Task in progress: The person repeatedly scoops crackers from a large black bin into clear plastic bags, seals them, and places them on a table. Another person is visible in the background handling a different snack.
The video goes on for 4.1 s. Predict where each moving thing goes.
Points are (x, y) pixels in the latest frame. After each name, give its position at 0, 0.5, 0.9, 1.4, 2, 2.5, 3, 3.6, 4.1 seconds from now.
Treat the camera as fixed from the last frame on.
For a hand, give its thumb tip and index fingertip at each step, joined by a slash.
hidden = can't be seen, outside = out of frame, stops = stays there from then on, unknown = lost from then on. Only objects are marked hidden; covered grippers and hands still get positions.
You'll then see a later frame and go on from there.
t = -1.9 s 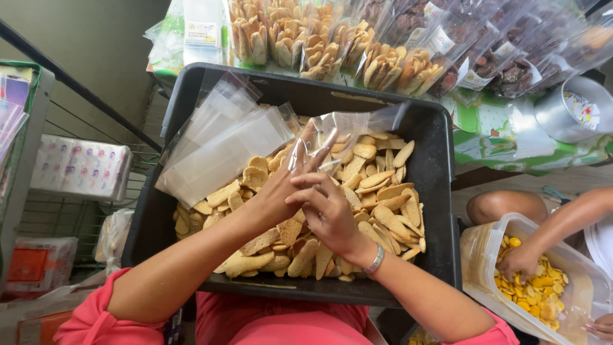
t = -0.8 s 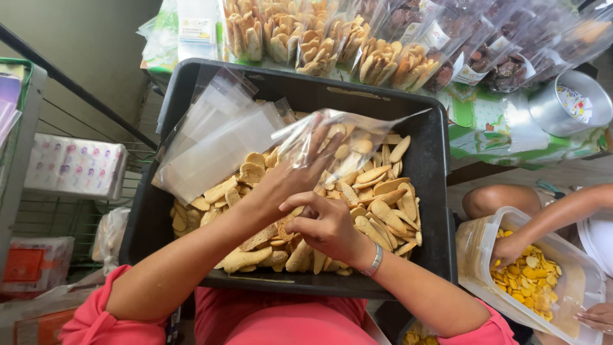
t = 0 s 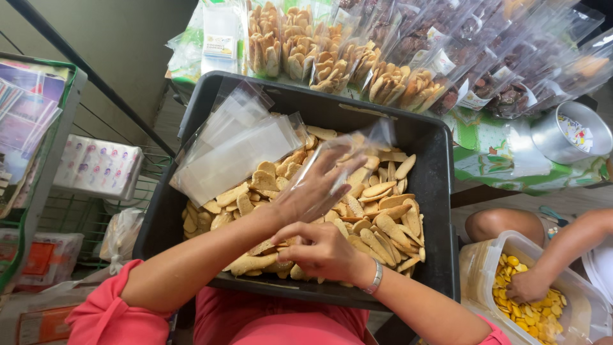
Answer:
clear plastic bag with label: (335, 165) (308, 180) (307, 195) (337, 166) (416, 114) (422, 115) (414, 114) stops
handful of oval crackers: hidden hidden hidden hidden hidden (394, 185) (409, 208) (394, 198) (396, 192)
left hand: (344, 186)/(358, 165) (347, 204)/(355, 160) (348, 226)/(351, 204) (371, 188)/(383, 181) (352, 129)/(355, 126) (393, 196)/(391, 184) (408, 227)/(408, 202) (398, 210)/(388, 196) (394, 200)/(393, 190)
right hand: (291, 252)/(285, 257) (321, 231)/(312, 237) (373, 158)/(340, 143) (398, 142)/(359, 136) (477, 123)/(452, 130) (485, 123)/(458, 128) (479, 123)/(448, 115) stops

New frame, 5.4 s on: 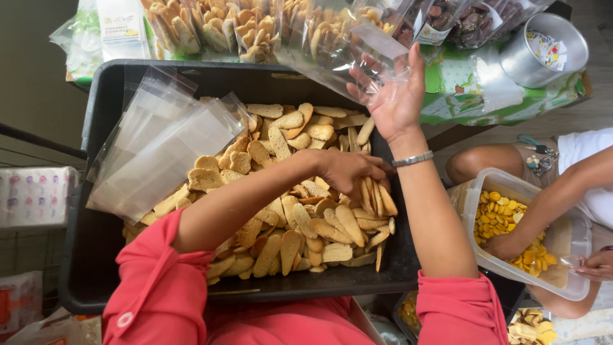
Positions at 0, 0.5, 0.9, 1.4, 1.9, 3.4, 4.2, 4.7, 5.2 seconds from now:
clear plastic bag with label: (343, 59) (342, 62) (333, 69) (322, 78) (272, 112) (240, 151) (328, 75) (318, 84) (316, 83)
handful of oval crackers: (374, 194) (374, 203) (381, 205) (228, 118) (198, 114) (263, 153) (329, 85) (323, 90) (322, 90)
left hand: (356, 209)/(390, 189) (368, 223)/(391, 188) (381, 226)/(395, 207) (215, 127)/(236, 113) (207, 132)/(211, 104) (260, 191)/(255, 144) (253, 180)/(259, 148) (273, 194)/(275, 162) (270, 174)/(266, 163)
right hand: (419, 53)/(382, 49) (414, 55)/(379, 52) (402, 57)/(370, 56) (388, 51)/(358, 58) (323, 92)/(295, 101) (296, 143)/(270, 97) (382, 59)/(349, 49) (375, 62)/(346, 54) (371, 62)/(343, 55)

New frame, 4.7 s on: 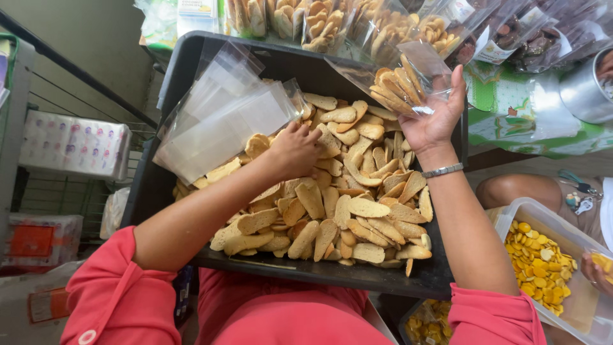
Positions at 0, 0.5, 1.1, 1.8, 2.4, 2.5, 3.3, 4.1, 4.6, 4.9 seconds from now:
clear plastic bag with label: (395, 81) (391, 80) (390, 82) (388, 81) (385, 80) (382, 82) (356, 88) (322, 130) (318, 134) (308, 131)
handful of oval crackers: (398, 88) (395, 88) (394, 89) (394, 88) (392, 88) (390, 89) (365, 102) hidden hidden hidden
handful of oval crackers: (318, 139) (323, 139) (368, 189) (372, 186) (326, 169) (322, 162) (294, 82) (327, 133) (327, 145) (321, 146)
left hand: (318, 180)/(324, 151) (319, 160)/(316, 149) (368, 208)/(372, 188) (368, 204)/(380, 169) (326, 186)/(331, 170) (320, 179)/(331, 162) (288, 99)/(289, 64) (334, 148)/(357, 116) (323, 148)/(335, 117) (318, 146)/(355, 106)
right hand: (463, 70)/(429, 57) (457, 70)/(424, 58) (459, 67)/(421, 57) (458, 64)/(422, 54) (460, 64)/(417, 54) (457, 64)/(411, 55) (421, 71)/(382, 67) (372, 91)/(336, 93) (358, 101)/(327, 101) (371, 95)/(320, 109)

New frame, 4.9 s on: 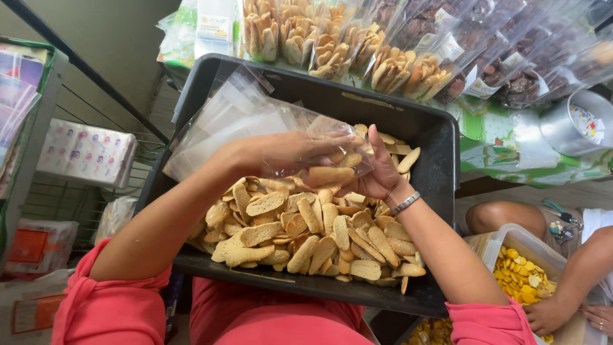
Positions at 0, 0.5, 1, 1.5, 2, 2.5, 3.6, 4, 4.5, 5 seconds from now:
clear plastic bag with label: (318, 153) (318, 151) (320, 160) (343, 139) (389, 110) (391, 110) (338, 123) (347, 132) (335, 135) (340, 132)
handful of oval crackers: hidden hidden hidden hidden (385, 253) (375, 241) (309, 99) (336, 129) (339, 126) (335, 121)
left hand: (327, 167)/(363, 134) (315, 142)/(326, 136) (326, 150)/(349, 136) (291, 137)/(313, 118) (360, 274)/(405, 245) (371, 253)/(378, 226) (301, 118)/(315, 85) (322, 143)/(337, 129) (319, 139)/(336, 128) (318, 135)/(334, 119)
right hand: (376, 126)/(329, 134) (363, 144)/(343, 119) (366, 141)/(337, 133) (402, 124)/(374, 108) (453, 107)/(420, 89) (453, 106)/(418, 89) (399, 113)/(357, 100) (398, 111)/(352, 113) (385, 121)/(346, 117) (391, 119)/(352, 115)

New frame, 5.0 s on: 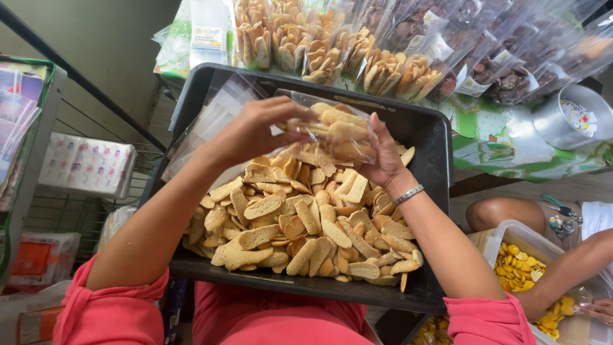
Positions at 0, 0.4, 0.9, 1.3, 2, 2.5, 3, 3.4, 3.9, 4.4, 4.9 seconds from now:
clear plastic bag with label: (330, 131) (331, 130) (328, 130) (333, 123) (316, 144) (332, 133) (316, 145) (316, 152) (318, 149) (335, 136) (377, 104)
handful of oval crackers: (324, 121) (313, 115) (312, 114) (311, 124) (326, 145) hidden hidden hidden hidden hidden hidden
left hand: (307, 136)/(322, 119) (291, 108)/(297, 104) (293, 111)/(295, 104) (286, 114)/(287, 106) (315, 151)/(312, 141) (284, 137)/(287, 132) (311, 147)/(301, 145) (302, 162)/(308, 148) (305, 153)/(307, 144) (296, 129)/(295, 124) (336, 219)/(335, 209)
right hand: (379, 117)/(341, 114) (381, 115)/(346, 114) (376, 116)/(345, 116) (382, 111)/(348, 114) (364, 124)/(335, 114) (382, 114)/(346, 117) (384, 124)/(339, 111) (349, 135)/(325, 135) (361, 121)/(331, 127) (365, 129)/(347, 116) (413, 102)/(391, 88)

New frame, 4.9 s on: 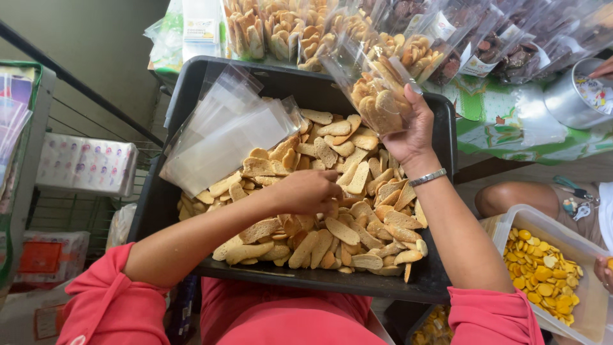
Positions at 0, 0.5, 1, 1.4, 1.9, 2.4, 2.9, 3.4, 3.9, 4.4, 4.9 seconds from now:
clear plastic bag with label: (374, 91) (370, 92) (333, 126) (321, 136) (320, 135) (330, 136) (330, 152) (324, 125) (339, 45) (371, 38) (376, 46)
few oval crackers: (335, 192) (327, 171) (313, 122) (326, 128) (325, 138) hidden hidden hidden hidden hidden hidden
left hand: (336, 211)/(335, 200) (324, 177)/(332, 164) (296, 119)/(305, 107) (308, 138)/(305, 132) (297, 142)/(300, 132) (320, 153)/(323, 101) (312, 159)/(335, 137) (337, 118)/(337, 108) outside (393, 18)/(393, 12) (364, 62)/(403, 38)
right hand: (410, 87)/(389, 75) (404, 94)/(382, 79) (367, 114)/(353, 94) (353, 114)/(332, 110) (366, 106)/(334, 112) (376, 104)/(336, 104) (363, 106)/(322, 116) (368, 114)/(309, 123) (320, 151)/(313, 158) (314, 174)/(318, 173) (315, 176)/(317, 176)

